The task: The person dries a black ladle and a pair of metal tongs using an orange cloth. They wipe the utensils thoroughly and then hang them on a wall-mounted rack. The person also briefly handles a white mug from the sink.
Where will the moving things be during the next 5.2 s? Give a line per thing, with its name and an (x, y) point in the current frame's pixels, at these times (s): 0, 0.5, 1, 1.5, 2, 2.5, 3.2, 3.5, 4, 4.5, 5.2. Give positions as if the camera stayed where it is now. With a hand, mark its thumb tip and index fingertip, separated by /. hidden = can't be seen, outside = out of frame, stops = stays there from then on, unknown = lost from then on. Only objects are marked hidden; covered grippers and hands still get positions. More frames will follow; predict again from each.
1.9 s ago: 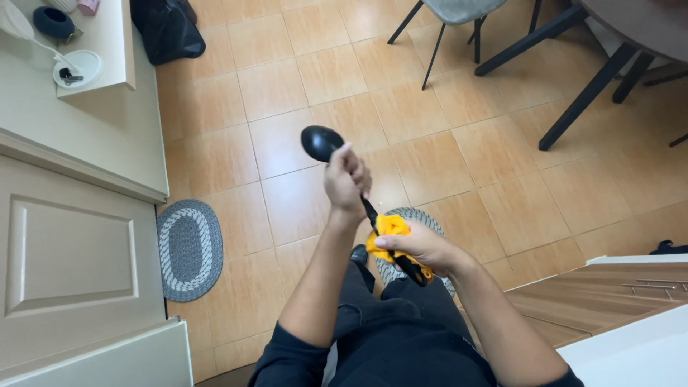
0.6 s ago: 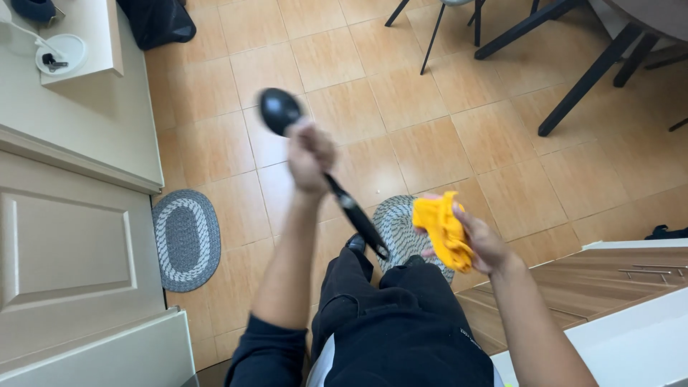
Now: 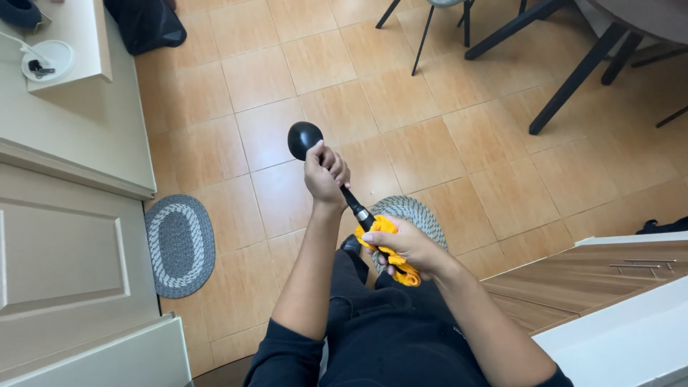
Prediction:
black serving spoon: (349, 198) (360, 168) (291, 142) (362, 168) (374, 151) (411, 176) (433, 164) (449, 182) (420, 181) (383, 171) (414, 177)
orange cloth: (387, 247) (397, 242) (410, 259) (381, 184) (423, 191) (425, 188) (419, 181) (455, 175) (406, 187) (391, 193) (403, 177)
left hand: (316, 142)/(323, 165) (353, 138)/(352, 170) (280, 128)/(288, 149) (349, 146)/(364, 163) (361, 130)/(398, 137) (412, 186)/(399, 165) (415, 195)/(413, 200) (406, 211)/(415, 236) (401, 218)/(392, 220) (371, 191)/(382, 221) (392, 205)/(394, 238)
right hand: (365, 236)/(367, 238) (371, 226)/(375, 218) (392, 251)/(393, 246) (375, 184)/(381, 173) (435, 173)/(416, 171) (424, 179)/(402, 182) (422, 158)/(413, 166) (495, 125)/(472, 153) (421, 159)/(404, 177) (403, 181)/(368, 189) (418, 160)/(396, 174)

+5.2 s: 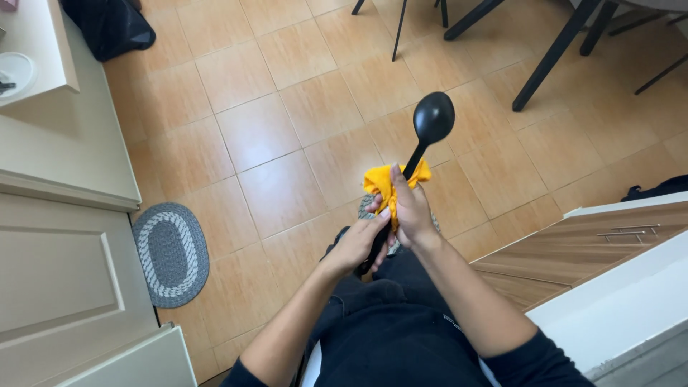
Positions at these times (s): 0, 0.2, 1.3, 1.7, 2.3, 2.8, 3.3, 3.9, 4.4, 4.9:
black serving spoon: (403, 183) (392, 209) (370, 240) (355, 245) (367, 222) (365, 224) (351, 229) (357, 231) (324, 229) (362, 231)
orange cloth: (391, 184) (427, 185) (404, 227) (438, 256) (405, 240) (446, 188) (421, 236) (392, 237) (457, 216) (393, 241)
left hand: (383, 214)/(388, 246) (367, 234)/(362, 261) (383, 244)/(366, 237) (362, 253)/(339, 236) (386, 233)/(360, 219) (377, 224)/(353, 225) (361, 235)/(339, 227) (378, 239)/(360, 226) (347, 242)/(314, 231) (378, 247)/(351, 225)
right hand: (405, 166)/(385, 182) (433, 169)/(410, 155) (416, 199)/(401, 212) (440, 269)/(435, 262) (397, 243)/(414, 238) (457, 159)/(431, 168) (414, 239)/(415, 235) (398, 250)/(383, 228) (449, 215)/(452, 217) (392, 269)/(398, 258)

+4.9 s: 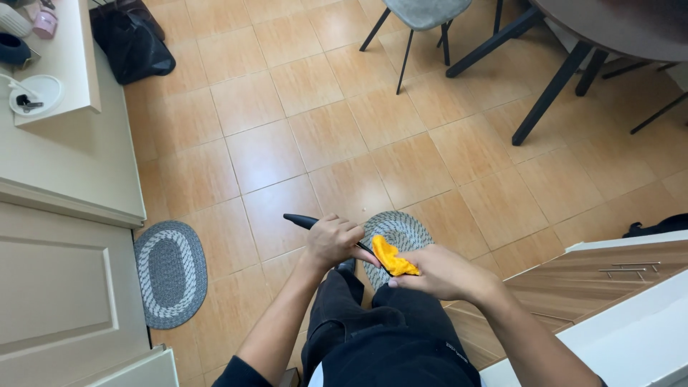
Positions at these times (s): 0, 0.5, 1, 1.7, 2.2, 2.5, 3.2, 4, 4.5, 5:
black serving spoon: (363, 247) (366, 252) (355, 233) (392, 215) (359, 223) (366, 232) (371, 242) (379, 244) (395, 218) (376, 238)
orange cloth: (393, 258) (438, 233) (407, 246) (425, 187) (449, 155) (399, 196) (435, 177) (404, 221) (389, 210) (406, 198)
left hand: (379, 264)/(352, 241) (382, 273)/(352, 249) (370, 254)/(338, 232) (403, 212)/(394, 225) (376, 215)/(363, 236) (393, 228)/(368, 238) (397, 238)/(377, 245) (404, 242)/(385, 250) (396, 233)/(391, 233) (395, 235)/(385, 240)
right hand: (392, 285)/(398, 275) (429, 240)/(426, 239) (403, 276)/(411, 264) (429, 168)/(420, 147) (427, 175)/(435, 144) (399, 203)/(402, 191) (440, 163)/(429, 162) (403, 229)/(412, 215) (380, 216)/(394, 199) (405, 209)/(408, 190)

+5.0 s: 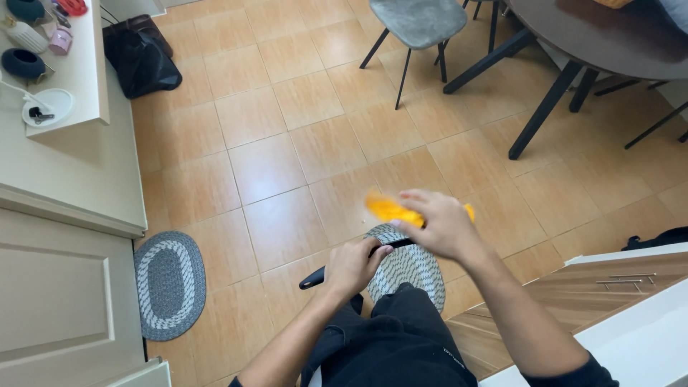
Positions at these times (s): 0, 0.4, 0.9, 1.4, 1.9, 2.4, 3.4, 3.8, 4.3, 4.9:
black serving spoon: (372, 252) (373, 257) (381, 259) (404, 256) (480, 224) (564, 212) outside hidden hidden hidden
orange cloth: (400, 211) (426, 224) (436, 242) (453, 221) (548, 218) (533, 245) outside outside outside outside
left hand: (391, 248)/(380, 253) (392, 254)/(383, 256) (399, 259)/(391, 258) (412, 265)/(412, 256) (455, 250)/(450, 238) (485, 262)/(498, 256) outside outside unknown
right hand: (399, 222)/(401, 203) (414, 208)/(414, 210) (414, 221)/(418, 224) (454, 212)/(453, 206) (594, 214)/(566, 205) (537, 238)/(546, 245) outside outside outside outside

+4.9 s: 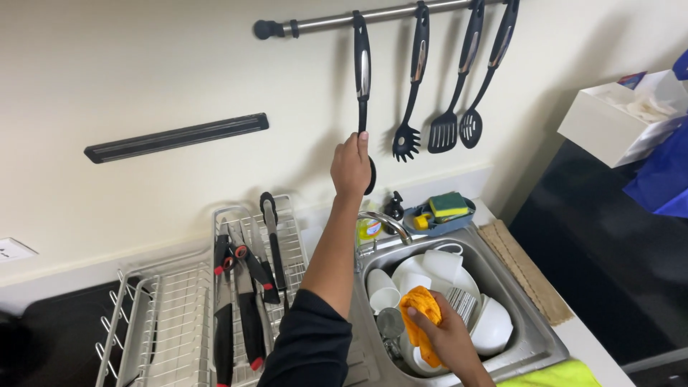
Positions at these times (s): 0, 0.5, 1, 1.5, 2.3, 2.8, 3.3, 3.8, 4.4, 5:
black serving spoon: (363, 103) (373, 187) (373, 187) (373, 187) (373, 187) (373, 187) (373, 187) hidden hidden hidden
orange cloth: (421, 319) (431, 335) outside outside outside outside outside outside outside outside
metal tongs with black tips: (275, 247) (275, 247) (275, 247) (275, 247) (291, 241) (314, 280) outside outside outside outside
left hand: (365, 135)/(363, 147) (434, 266)/(415, 239) (417, 377)/(410, 360) (280, 347)/(270, 318) (290, 260)/(282, 258) (288, 349)/(292, 336) outside outside outside outside
right hand: (412, 309)/(412, 300) (435, 309)/(419, 303) (443, 357)/(426, 359) outside outside outside outside outside outside outside

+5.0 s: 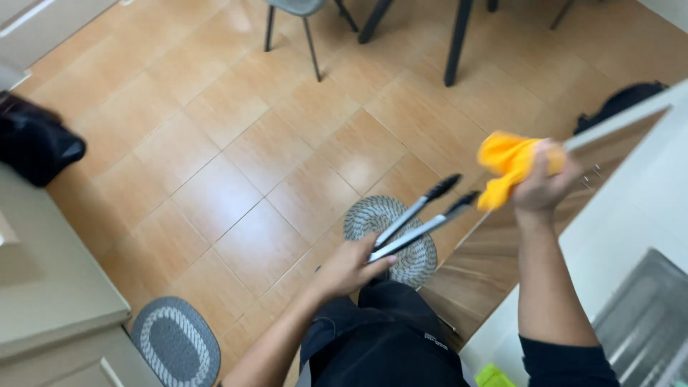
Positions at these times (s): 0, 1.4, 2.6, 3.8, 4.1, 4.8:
orange cloth: (514, 167) (582, 385) (575, 369) (489, 373) (583, 356) (548, 375)
metal tongs with black tips: (414, 226) (504, 386) (516, 373) (510, 354) (511, 353) (506, 357)
left hand: (396, 260)/(381, 253) outside/(465, 377) outside outside/(473, 375) (465, 386)/(459, 369) (475, 383)/(469, 337)
right hand: (541, 149)/(533, 154) outside/(610, 367) (623, 355)/(588, 344) (474, 384)/(504, 363) (570, 347)/(600, 347) outside/(546, 330)

